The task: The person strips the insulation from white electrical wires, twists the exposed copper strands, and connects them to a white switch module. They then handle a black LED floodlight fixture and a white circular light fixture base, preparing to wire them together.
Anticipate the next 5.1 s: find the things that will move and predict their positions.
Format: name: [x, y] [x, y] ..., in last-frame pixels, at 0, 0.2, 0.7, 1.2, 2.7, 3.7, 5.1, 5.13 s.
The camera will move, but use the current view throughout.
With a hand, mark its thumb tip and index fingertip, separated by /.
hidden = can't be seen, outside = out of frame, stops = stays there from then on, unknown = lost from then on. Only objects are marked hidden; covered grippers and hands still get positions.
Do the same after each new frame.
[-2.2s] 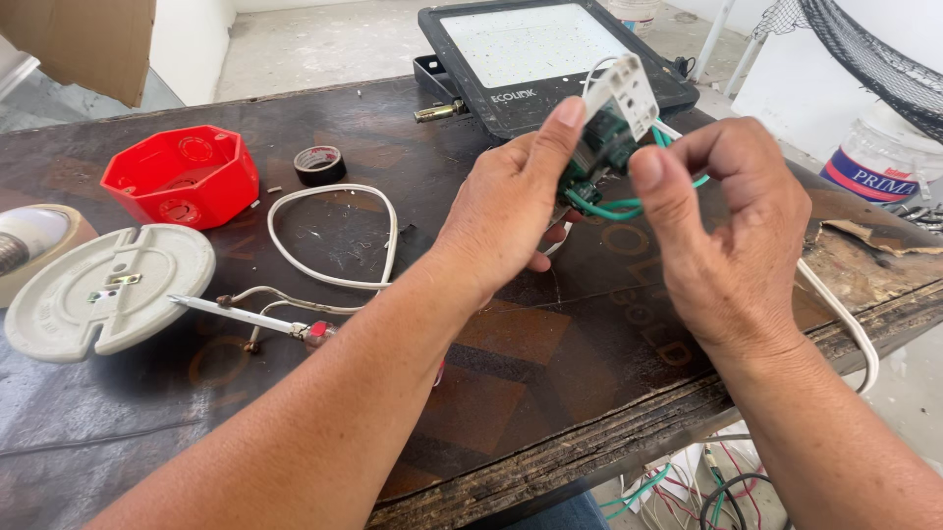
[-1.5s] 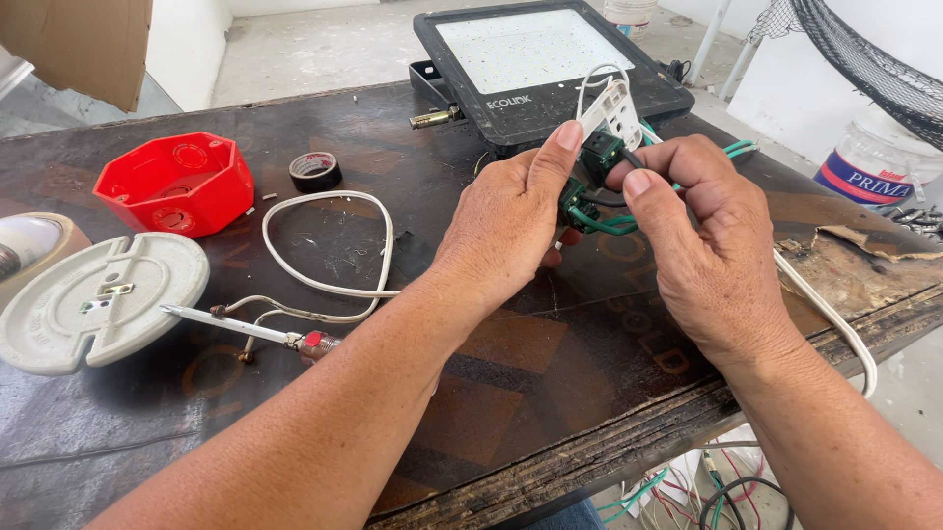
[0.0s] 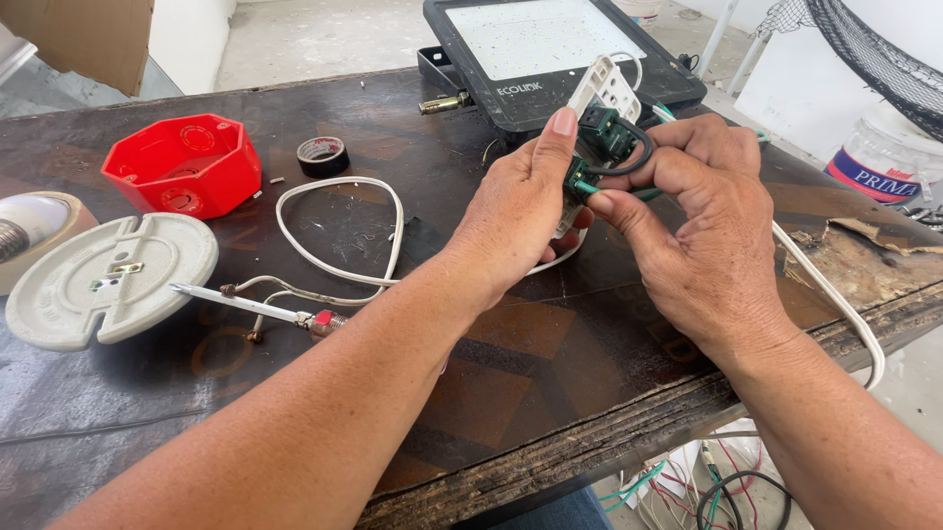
white switch module: [592, 144] [589, 121] [598, 197] [578, 189] [590, 183] [587, 186] [558, 190] [558, 190]
left hand: [561, 121]/[590, 154] [544, 91]/[592, 146] [609, 255]/[598, 53] [550, 237]/[562, 112] [589, 193]/[577, 157] [573, 217]/[555, 194] [131, 135]/[144, 134] [138, 138]/[151, 136]
right hand: [590, 202]/[613, 196] [594, 198]/[620, 172] [646, 166]/[618, 169] [634, 170]/[628, 160] [595, 202]/[614, 166] [590, 201]/[609, 160] [302, 298]/[324, 271] [294, 299]/[316, 272]

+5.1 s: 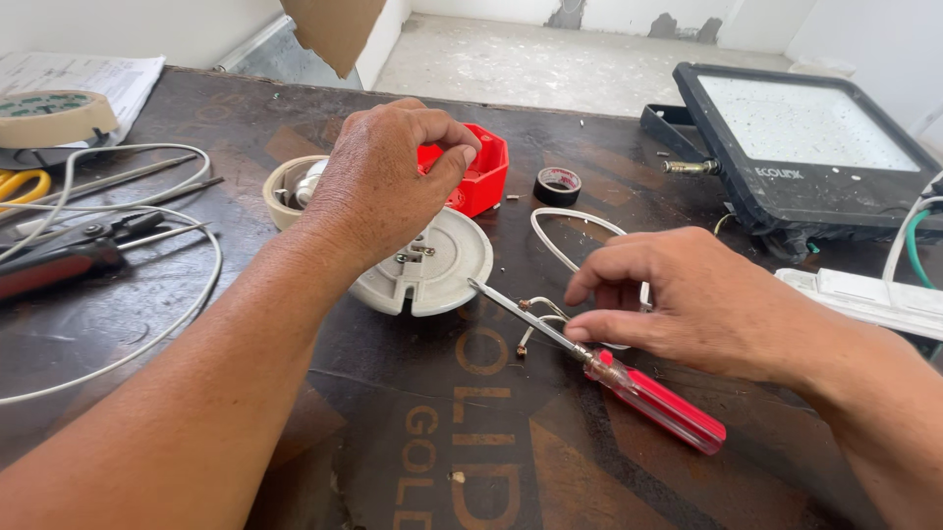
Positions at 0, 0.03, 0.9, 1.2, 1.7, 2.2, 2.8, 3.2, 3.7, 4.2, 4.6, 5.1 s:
white electrical wire: [560, 259] [560, 259] [601, 261] [598, 260] [608, 291] [591, 285] [601, 282] [601, 283] [600, 284] [598, 281] [600, 280] [607, 282]
left hand: [471, 150]/[469, 149] [479, 155]/[477, 152] [571, 235]/[568, 217] [568, 235]/[565, 217] [590, 201]/[583, 193] [601, 202]/[584, 197] [603, 203]/[585, 202] [598, 198]/[582, 197] [602, 195]/[578, 196] [605, 190]/[582, 193] [599, 176]/[574, 198] [611, 193]/[589, 206]
right hand: [573, 334]/[581, 309] [566, 332]/[573, 308] [601, 279]/[617, 268] [593, 275]/[612, 263] [591, 226]/[601, 221] [600, 214]/[599, 229] [608, 215]/[596, 216] [611, 216]/[600, 223] [613, 204]/[605, 223] [616, 198]/[604, 214] stops

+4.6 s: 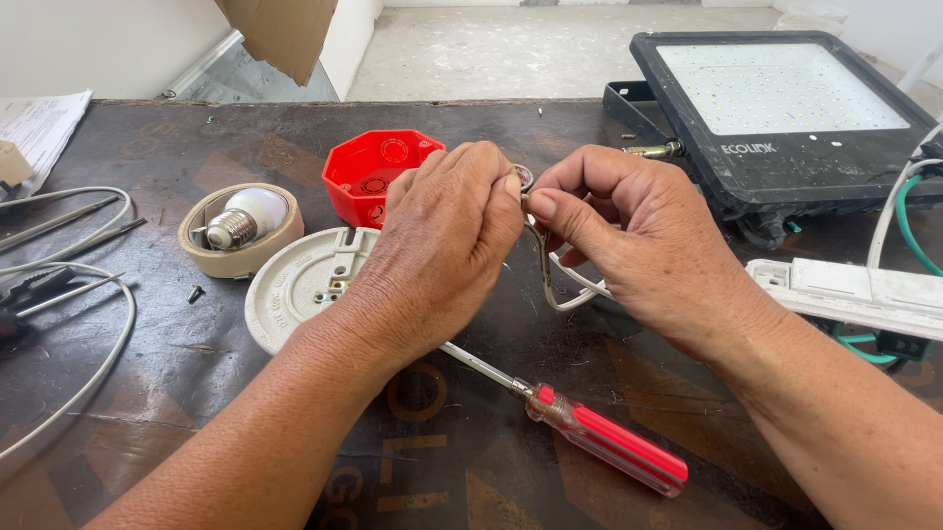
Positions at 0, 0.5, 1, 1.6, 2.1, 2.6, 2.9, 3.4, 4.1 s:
white electrical wire: [551, 287] [558, 289] [579, 268] [572, 274] [571, 273] [571, 274] [567, 271] [562, 282] [524, 216]
left hand: [520, 181]/[501, 206] [533, 199]/[517, 214] [485, 134]/[466, 160] [521, 208]/[524, 176] [525, 203]/[516, 193] [522, 188]/[515, 194] [515, 177]/[515, 198] [518, 189]/[504, 213] [503, 178]/[509, 220]
right hand: [538, 203]/[534, 220] [542, 205]/[541, 219] [565, 179]/[567, 192] [546, 190]/[548, 210] [544, 196]/[550, 208] [539, 197]/[547, 203] [533, 195]/[541, 201] [524, 208]/[534, 200] [536, 204]/[553, 203]

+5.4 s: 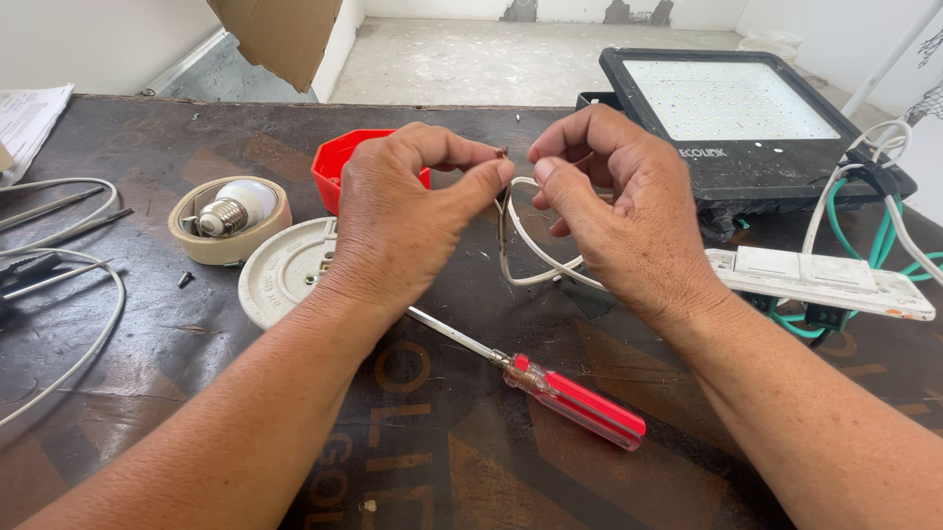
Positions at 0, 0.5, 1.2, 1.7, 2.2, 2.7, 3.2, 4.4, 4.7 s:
white electrical wire: [510, 265] [521, 289] [514, 268] [504, 182] [499, 178] [501, 209] [497, 199] [489, 327] [490, 356]
left hand: [510, 171]/[496, 166] [525, 204]/[510, 202] [518, 183]/[518, 174] [498, 124]/[493, 124] [486, 113]/[490, 107] [474, 153]/[486, 144] [483, 155]/[476, 161] [490, 203]/[481, 203] [533, 227]/[523, 225]
right hand: [534, 157]/[537, 163] [529, 182]/[545, 204] [543, 203]/[550, 216] [509, 137]/[522, 160] [501, 154]/[506, 175] [498, 199]/[489, 219] [491, 191]/[491, 214] [555, 213]/[559, 237] [501, 218]/[498, 246]

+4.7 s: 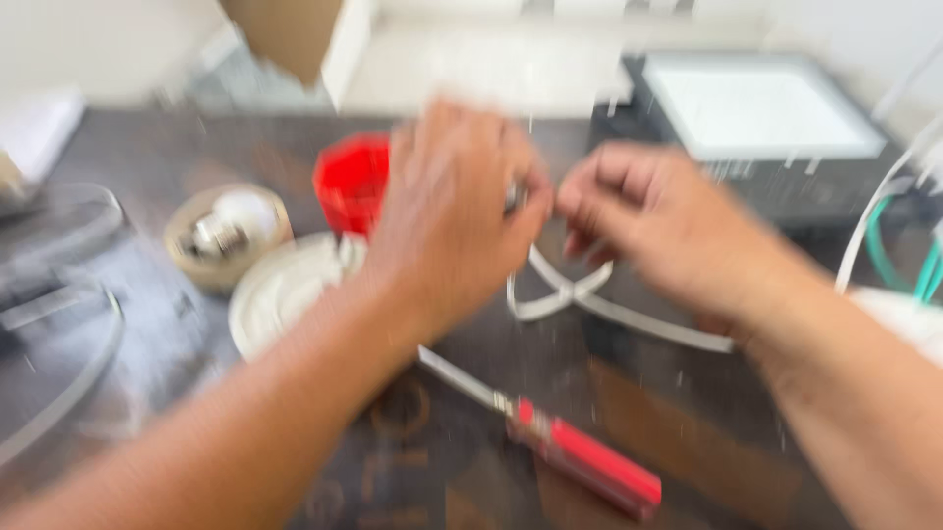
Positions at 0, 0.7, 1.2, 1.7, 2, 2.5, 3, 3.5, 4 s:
white electrical wire: [525, 302] [536, 269] [551, 274] [564, 268] [567, 275] [558, 283] [563, 278] [560, 296] [549, 300]
left hand: [569, 176]/[560, 173] [507, 173]/[511, 175] [533, 195]/[520, 192] [535, 194]/[522, 191] [536, 200]/[529, 197] [540, 214]/[536, 208] [533, 199]/[539, 210] [541, 207]/[550, 216] [542, 213]/[553, 207]
right hand: [537, 167]/[533, 195] [532, 205]/[519, 199] [548, 198]/[554, 201] [553, 203]/[563, 204] [551, 207]/[559, 209] [560, 218]/[559, 204] [557, 210]/[561, 213] [586, 191]/[560, 222] [569, 196]/[554, 244]

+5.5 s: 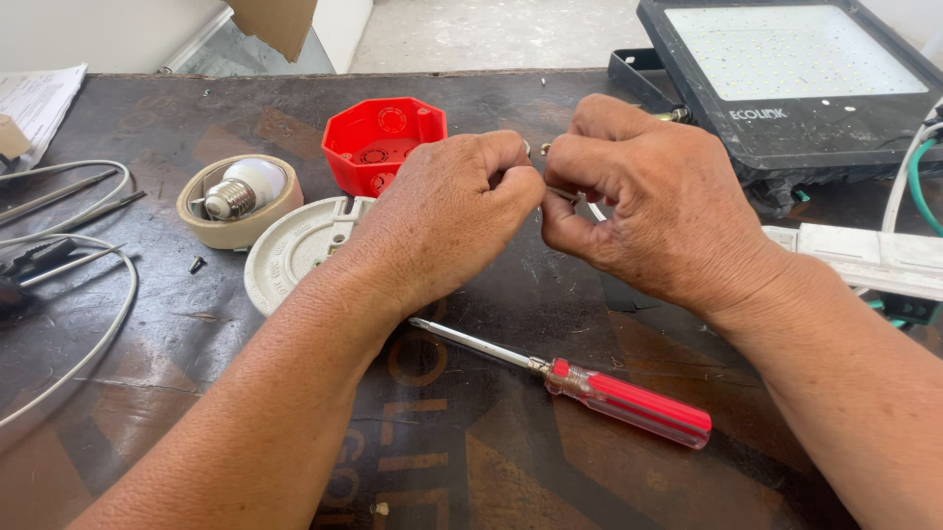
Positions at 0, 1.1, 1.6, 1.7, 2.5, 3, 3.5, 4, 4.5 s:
white electrical wire: [582, 203] [566, 194] [560, 194] [560, 195] [558, 247] [559, 207] [552, 234] stops
left hand: [519, 179]/[507, 205] [501, 136]/[508, 170] [504, 135]/[509, 186] [508, 140]/[516, 187] [519, 110]/[535, 116] [509, 98]/[521, 157] [533, 135]/[531, 147] [535, 165]/[547, 160] [533, 169]/[532, 167]
right hand: [547, 193]/[570, 196] [540, 157]/[549, 161] [538, 175]/[549, 169] [538, 175]/[548, 169] [562, 121]/[557, 166] [547, 152]/[556, 160] [551, 146]/[536, 171] [555, 168]/[548, 184] [547, 181]/[558, 174]

